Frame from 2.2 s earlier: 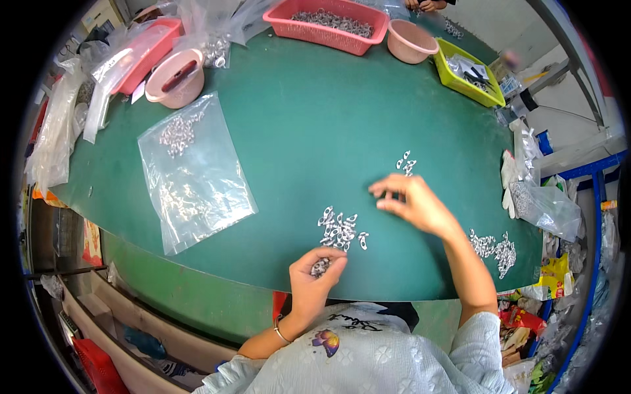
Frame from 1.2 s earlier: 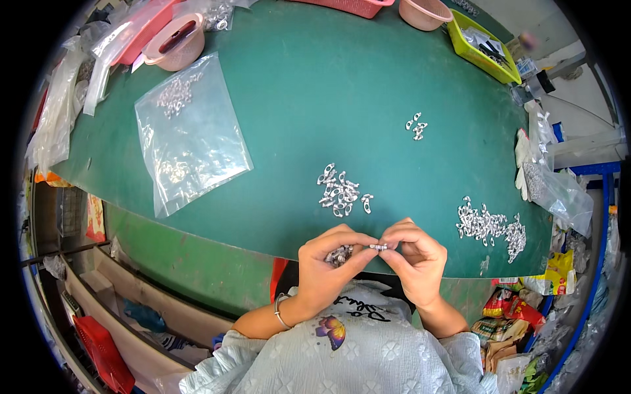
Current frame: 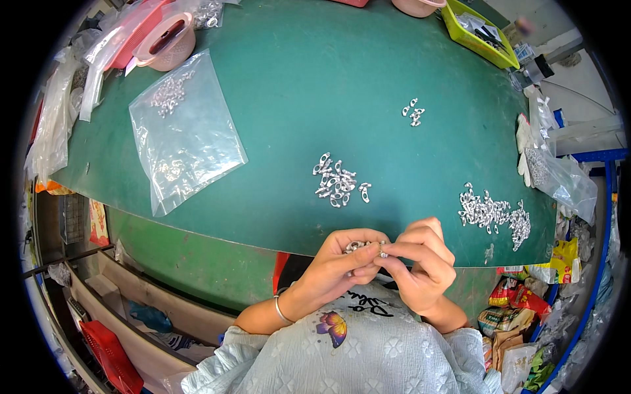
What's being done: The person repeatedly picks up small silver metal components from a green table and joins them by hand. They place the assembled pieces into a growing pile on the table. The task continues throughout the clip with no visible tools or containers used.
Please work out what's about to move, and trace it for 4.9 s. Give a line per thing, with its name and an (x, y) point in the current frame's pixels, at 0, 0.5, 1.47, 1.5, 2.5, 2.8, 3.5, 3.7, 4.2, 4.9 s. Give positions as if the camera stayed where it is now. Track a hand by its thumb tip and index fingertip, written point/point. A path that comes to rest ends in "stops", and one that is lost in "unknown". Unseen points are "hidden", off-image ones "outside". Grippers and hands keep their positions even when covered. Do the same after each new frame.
handful of silver clasps: (355, 247) (343, 236) (337, 238) (338, 240) (345, 246) (339, 248) (343, 248) (339, 252) (336, 253) (335, 246)
silver lobster clasp: (383, 250) (419, 224) hidden hidden hidden hidden hidden hidden hidden hidden
silver lobster clasp: (365, 195) (365, 195) (371, 230) (371, 232) (380, 248) (378, 245) (383, 246) (381, 247) (378, 248) (348, 235)
left hand: (372, 245)/(390, 245) (364, 231)/(376, 227) (364, 237)/(369, 221) (365, 239)/(370, 225) (374, 251)/(382, 243) (371, 251)/(376, 239) (373, 251)/(379, 241) (370, 256)/(372, 245) (374, 256)/(373, 242) (339, 230)/(348, 233)
right hand: (377, 258)/(387, 247) (420, 227)/(427, 222) (372, 235)/(378, 227) (372, 236)/(378, 227) (374, 261)/(382, 246) (381, 253)/(383, 239) (383, 253)/(388, 240) (385, 251)/(385, 238) (389, 249)/(380, 241) (386, 211)/(385, 201)

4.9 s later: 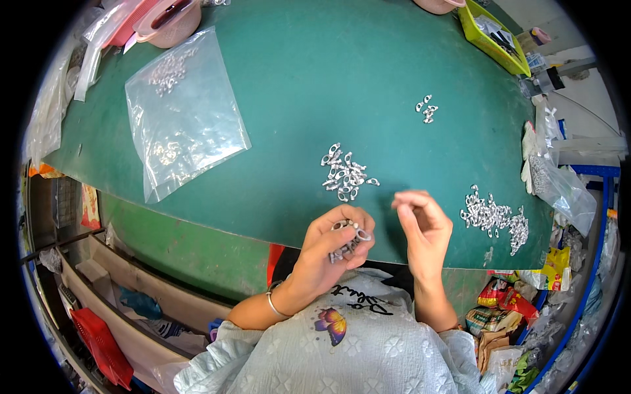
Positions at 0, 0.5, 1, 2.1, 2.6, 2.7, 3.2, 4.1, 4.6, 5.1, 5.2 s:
handful of silver clasps: (345, 244) (338, 236) (342, 240) (337, 234) (348, 247) (349, 247) (348, 250) (317, 232) (323, 230) (344, 239) (344, 242)
silver lobster clasp: (373, 181) (383, 203) (384, 232) (426, 223) (393, 241) (392, 242) (391, 245) hidden hidden hidden hidden
silver lobster clasp: hidden hidden hidden hidden hidden hidden hidden hidden (397, 193) (390, 224) (387, 230)
left hand: (352, 228)/(359, 231) (350, 220)/(359, 215) (376, 238)/(379, 224) (364, 229)/(367, 227) (383, 250)/(385, 235) (383, 251)/(384, 235) (385, 251)/(382, 240) (337, 212)/(351, 210) (345, 218)/(356, 217) (376, 241)/(376, 222) (377, 242)/(377, 225)
right hand: (397, 209)/(397, 198) (382, 209)/(383, 198) (381, 241)/(383, 223) (430, 228)/(426, 213) (398, 247)/(393, 236) (398, 247)/(393, 238) (400, 250)/(393, 242) (358, 196)/(358, 173) (397, 198)/(400, 182) (398, 227)/(393, 211) (395, 233)/(390, 217)

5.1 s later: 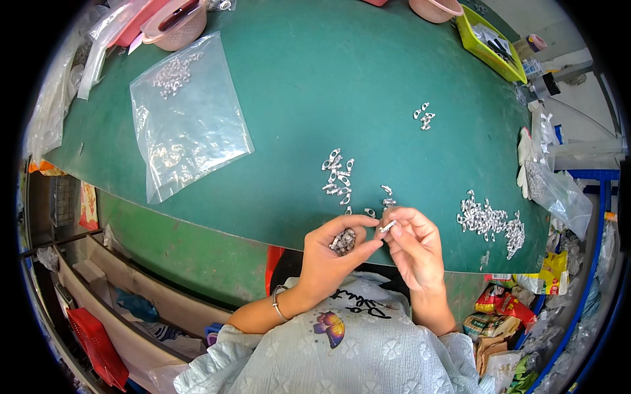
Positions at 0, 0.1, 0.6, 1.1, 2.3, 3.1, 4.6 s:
silver lobster clasp: (387, 227) (385, 232) (381, 240) (385, 244) hidden hidden hidden
silver lobster clasp: (387, 189) (387, 189) (387, 189) (387, 189) (387, 215) (385, 244) (387, 247)
left hand: (375, 244)/(375, 225) (375, 245)/(375, 228) (371, 247)/(375, 232) (377, 243)/(382, 236) (365, 228)/(370, 220) (376, 250)/(378, 240) (376, 242)/(388, 238)
right hand: (396, 229)/(390, 214) (393, 235)/(388, 220) (385, 246)/(384, 236) (377, 253)/(390, 237) (387, 219)/(392, 211) (382, 250)/(387, 236) (375, 257)/(385, 244)

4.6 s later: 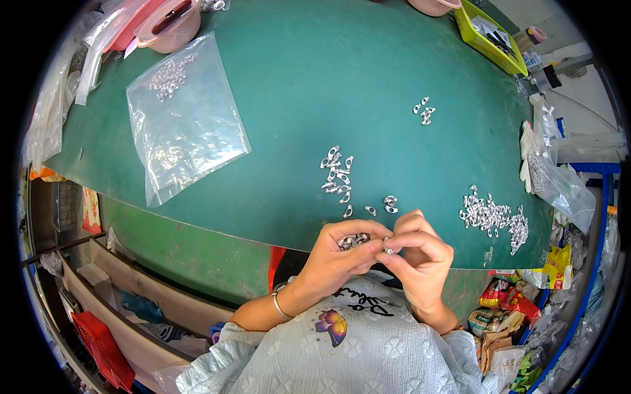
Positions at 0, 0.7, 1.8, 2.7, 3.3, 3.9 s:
handful of silver clasps: (353, 240) (326, 232) (349, 239) (357, 259) (345, 237) (363, 242)
silver lobster clasp: (390, 209) (390, 209) (394, 227) (398, 247) (440, 226) (435, 236)
left hand: (377, 241)/(389, 236) (343, 211)/(360, 217) (380, 234)/(382, 218) (379, 239)/(388, 246) (373, 229)/(384, 224) (390, 243)/(394, 233)
right hand: (376, 256)/(385, 244) (459, 214)/(466, 203) (408, 222)/(395, 216) (387, 250)/(394, 237) (433, 231)/(437, 223) (442, 227)/(443, 213)

